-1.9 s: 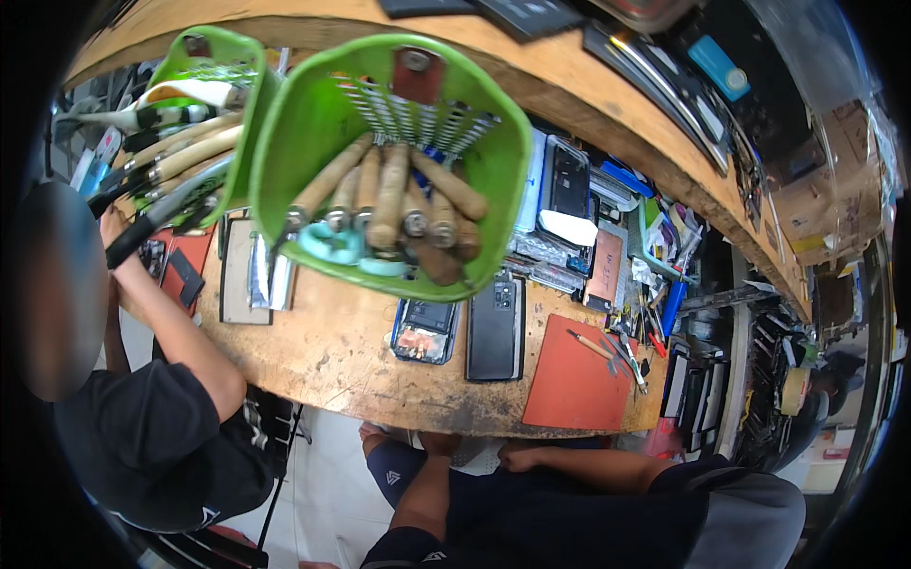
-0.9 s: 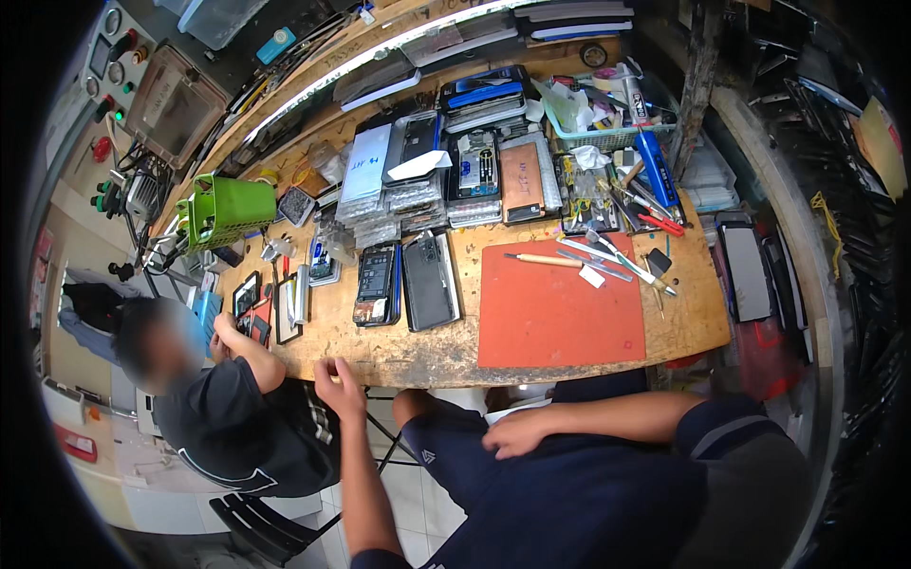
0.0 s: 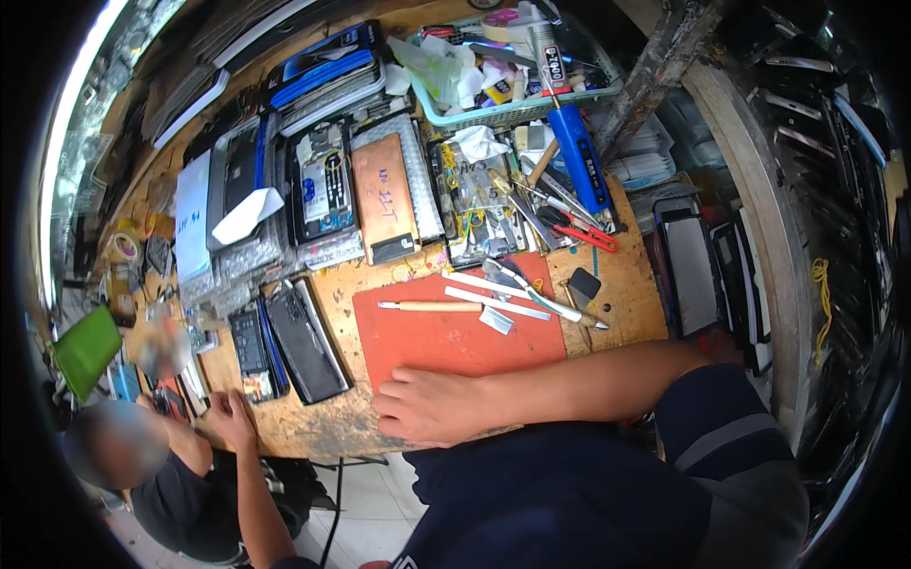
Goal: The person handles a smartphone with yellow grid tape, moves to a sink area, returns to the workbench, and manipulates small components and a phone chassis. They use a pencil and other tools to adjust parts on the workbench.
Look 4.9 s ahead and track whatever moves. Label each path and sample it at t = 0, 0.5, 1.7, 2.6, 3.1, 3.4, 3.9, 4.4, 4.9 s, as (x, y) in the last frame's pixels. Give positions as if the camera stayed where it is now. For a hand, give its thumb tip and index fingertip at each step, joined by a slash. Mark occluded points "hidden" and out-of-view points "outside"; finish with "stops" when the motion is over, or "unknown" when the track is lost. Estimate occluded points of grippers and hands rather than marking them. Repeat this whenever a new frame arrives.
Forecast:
white tissue sheet: (248, 215) (248, 215) (301, 113) (461, 154) stops
white and teal brush tool: (542, 297) (542, 297) (542, 297) (535, 198) (523, 220) stops
wooden-handled craft knife: (433, 306) (433, 306) (433, 306) (433, 306) (437, 280) (513, 202) hidden hidden hidden
thin metal strip: (485, 283) (485, 283) (485, 283) (487, 180) hidden hidden hidden hidden hidden
small clear plastic bag: hidden hidden hidden hidden hidden hidden (486, 136) (437, 379) (565, 328)
left hand: (228, 389)/(230, 400) (235, 389)/(236, 398) (228, 384)/(233, 389) (225, 385)/(230, 392) (226, 385)/(229, 392) (225, 383)/(228, 389) (225, 385)/(228, 390) (328, 419)/(310, 396) (518, 412)/(514, 400)
right hand: (413, 440)/(399, 424) (420, 438)/(403, 424) (324, 98)/(324, 92) (553, 206)/(563, 181) (492, 281)/(496, 269) (528, 205)/(522, 181) (516, 117)/(520, 123) (458, 362)/(460, 361) (604, 334)/(601, 308)

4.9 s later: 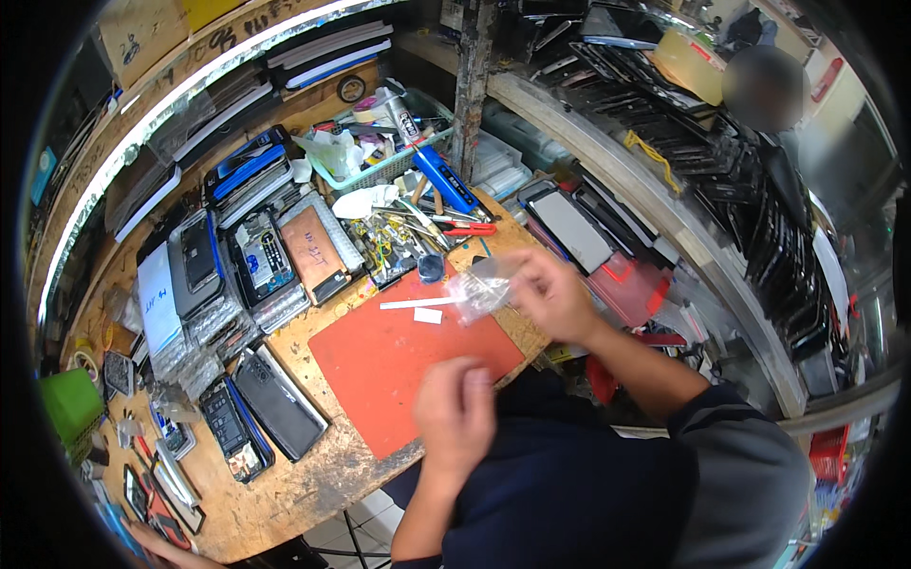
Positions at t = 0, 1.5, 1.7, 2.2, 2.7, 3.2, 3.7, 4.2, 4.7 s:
white tissue sheet: (362, 202) (362, 202) (362, 202) (362, 202) (362, 202) (362, 202) (362, 202) (362, 202) (363, 182)
small clear plastic bag: (480, 292) (420, 356) (418, 359) hidden hidden hidden hidden hidden hidden
green plastic packet: (329, 151) (406, 361) (397, 363) (673, 355) (773, 465) hidden hidden hidden hidden
left hand: (479, 378)/(471, 370) (391, 363)/(388, 360) (376, 367)/(375, 362) (542, 311)/(552, 276) (514, 304)/(551, 263) (492, 292)/(536, 251) (499, 308)/(540, 265) (535, 391)/(540, 365) (302, 483)/(296, 476)
right hand: (511, 281)/(499, 264) (365, 243)/(364, 240) (397, 355)/(382, 344) (708, 385)/(702, 359) (768, 464)/(774, 452) (733, 365)/(739, 355) (751, 447)/(756, 441) (572, 342)/(570, 327) (376, 171)/(377, 165)

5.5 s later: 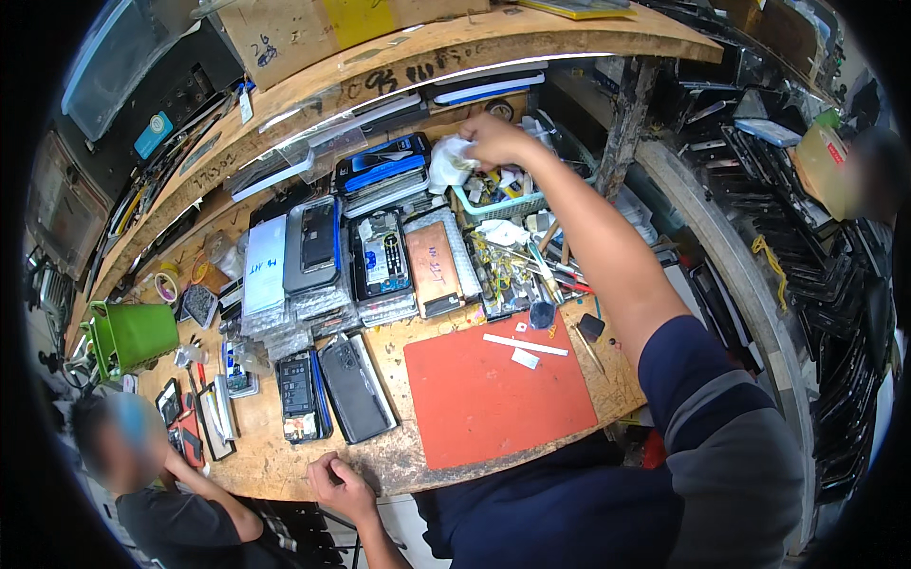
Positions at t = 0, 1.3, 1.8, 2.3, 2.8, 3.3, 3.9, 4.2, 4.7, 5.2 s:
white tissue sheet: (450, 161) (486, 175) (465, 269) (558, 262) (549, 295) (431, 316) (314, 446) (306, 515) (355, 509) hidden
white and teal brush tool: hidden hidden hidden hidden hidden hidden (518, 223) (421, 292) (103, 327) hidden
left hand: (333, 464)/(334, 460) (333, 463)/(331, 457) (459, 353)/(456, 331) (446, 211)/(456, 210) (528, 281)/(528, 257) (433, 322)/(432, 306) (314, 457)/(296, 441) (308, 517)/(295, 511) (356, 509)/(345, 504) (309, 440)/(303, 435)
right hand: (469, 147)/(464, 140) (500, 164)/(494, 166) (484, 252)/(468, 252) (563, 261)/(559, 258) (552, 294)/(547, 285) (496, 246)/(497, 243) (540, 238)/(540, 224) (428, 318)/(430, 308) (108, 316)/(94, 302) (413, 427)/(389, 411)

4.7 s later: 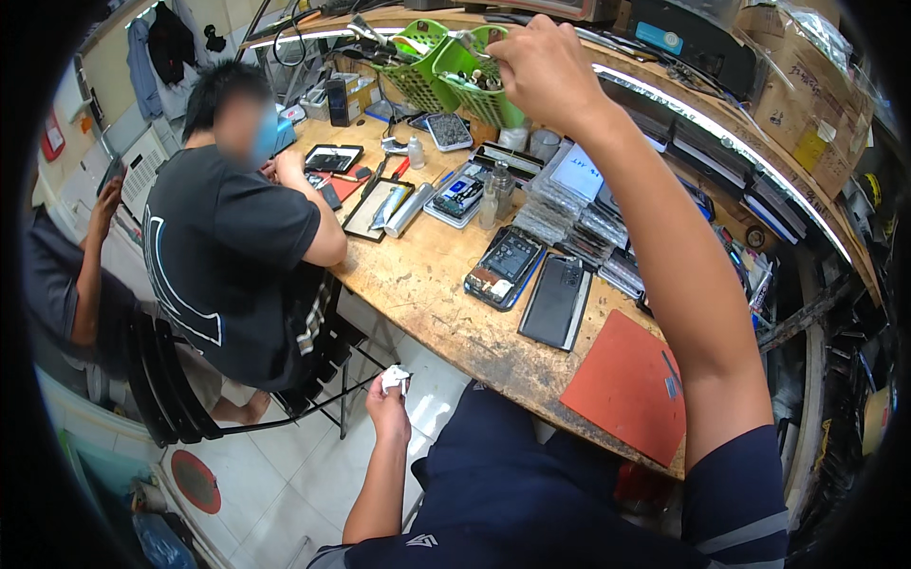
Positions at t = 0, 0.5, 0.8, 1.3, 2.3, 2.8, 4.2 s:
round black watch screen: (696, 370) (696, 370) (696, 370) (696, 370) (688, 418) (712, 348) (624, 280)
left hand: (397, 380)/(392, 368) (412, 299)/(408, 291) (418, 271)/(414, 262) (496, 362)/(501, 352) (488, 404)/(491, 394) (615, 414)/(621, 409) (629, 271)/(625, 264)
right hand: (507, 51)/(495, 28) (628, 354)/(617, 332) (711, 405)/(709, 396) (684, 399)/(690, 401) (685, 420)/(692, 421) (704, 356)/(708, 359) (731, 393)/(744, 381)

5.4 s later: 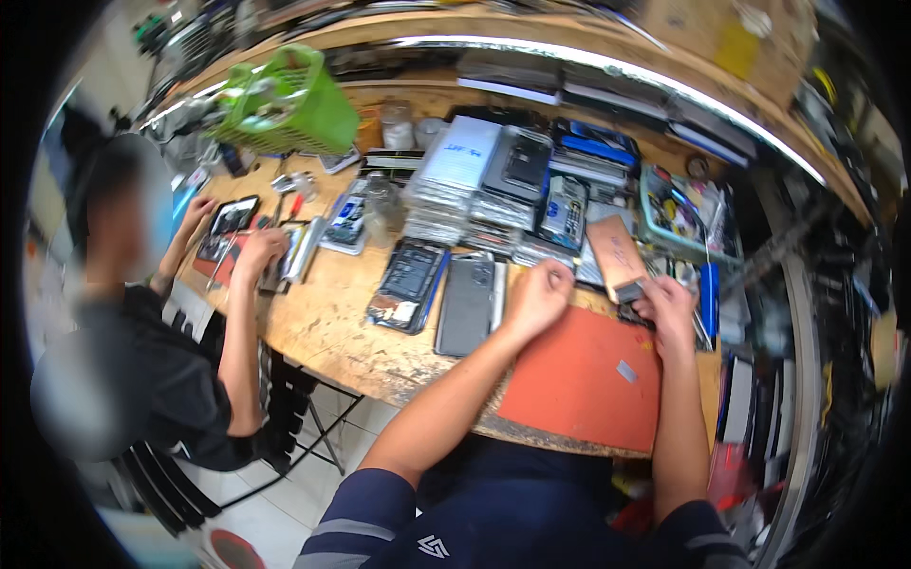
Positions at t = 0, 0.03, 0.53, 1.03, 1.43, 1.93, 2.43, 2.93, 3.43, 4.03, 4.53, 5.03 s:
white and teal brush tool: hidden hidden hidden hidden (656, 132) (691, 234) (682, 228) (732, 267) (666, 192) hidden hidden hidden
copper-backed phone display: (618, 257) (624, 257) (591, 308) (580, 279) (570, 256) (576, 279) (572, 280) (561, 265) (564, 267) (539, 296) (571, 267) (603, 247)
left hand: (569, 277)/(566, 278) (570, 277)/(566, 279) (593, 269)/(589, 273) (550, 244)/(554, 243) (551, 237)/(552, 245) (566, 252)/(566, 261) (561, 249)/(564, 259) (541, 234)/(550, 242) (547, 236)/(550, 244) (543, 230)/(538, 211) (548, 235)/(553, 242) (517, 242)/(532, 248)
right hand: (638, 282)/(637, 284) (653, 279)/(652, 280) (599, 233)/(605, 223) (229, 12)/outside (650, 115)/(626, 78) (616, 234)/(617, 222) (605, 225)/(603, 211) (674, 249)/(676, 234) (670, 202)/(662, 162) (286, 108)/(258, 51) (586, 268)/(584, 273) (642, 245)/(643, 254)

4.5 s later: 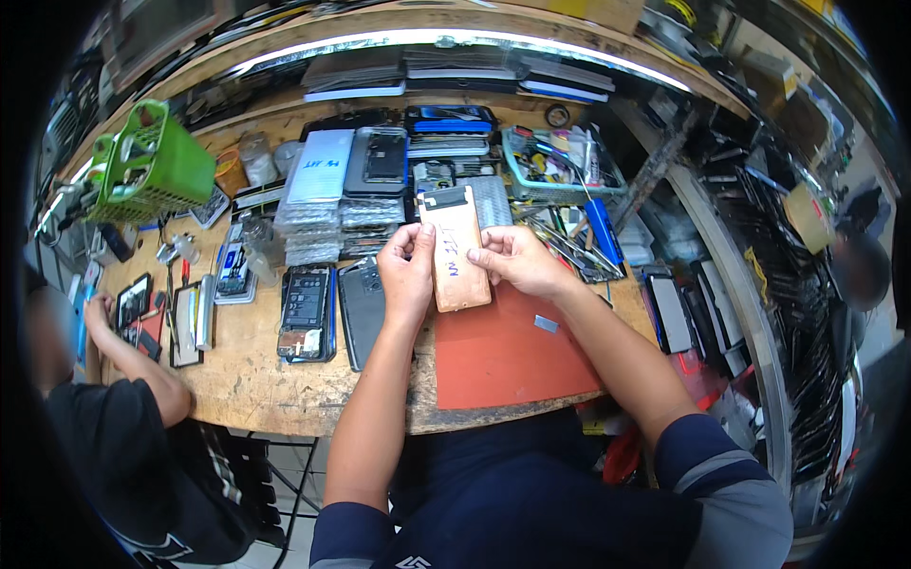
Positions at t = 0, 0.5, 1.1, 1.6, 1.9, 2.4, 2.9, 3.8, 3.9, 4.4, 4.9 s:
round black watch screen: hidden hidden (410, 254) (423, 246) (440, 257) (472, 274) (470, 271) (463, 279) (466, 282) (473, 267) (471, 278)
copper-backed phone display: (455, 249) (482, 221) stops
red-handled cutters: (553, 260) (553, 260) (553, 260) (525, 242) (506, 231) (488, 263) (489, 261) (480, 265) (480, 267) hidden hidden
left hand: (424, 226)/(432, 231) (397, 242)/(413, 244) (415, 232)/(416, 238) (436, 240)/(433, 235) (443, 241)/(448, 239) (474, 264)/(471, 263) (467, 260)/(465, 257) (463, 268)/(457, 263) (467, 272)/(462, 269) (472, 270)/(462, 255) (471, 271)/(470, 276)
right hand: (471, 245)/(471, 251) (520, 207)/(525, 215) (583, 254)/(585, 253) (558, 242)/(566, 222) (498, 239)/(496, 219) (489, 264)/(483, 276) (492, 262)/(489, 276) (488, 268)/(488, 282) (487, 270)/(488, 284) (493, 259)/(492, 277) (489, 269)/(489, 282)

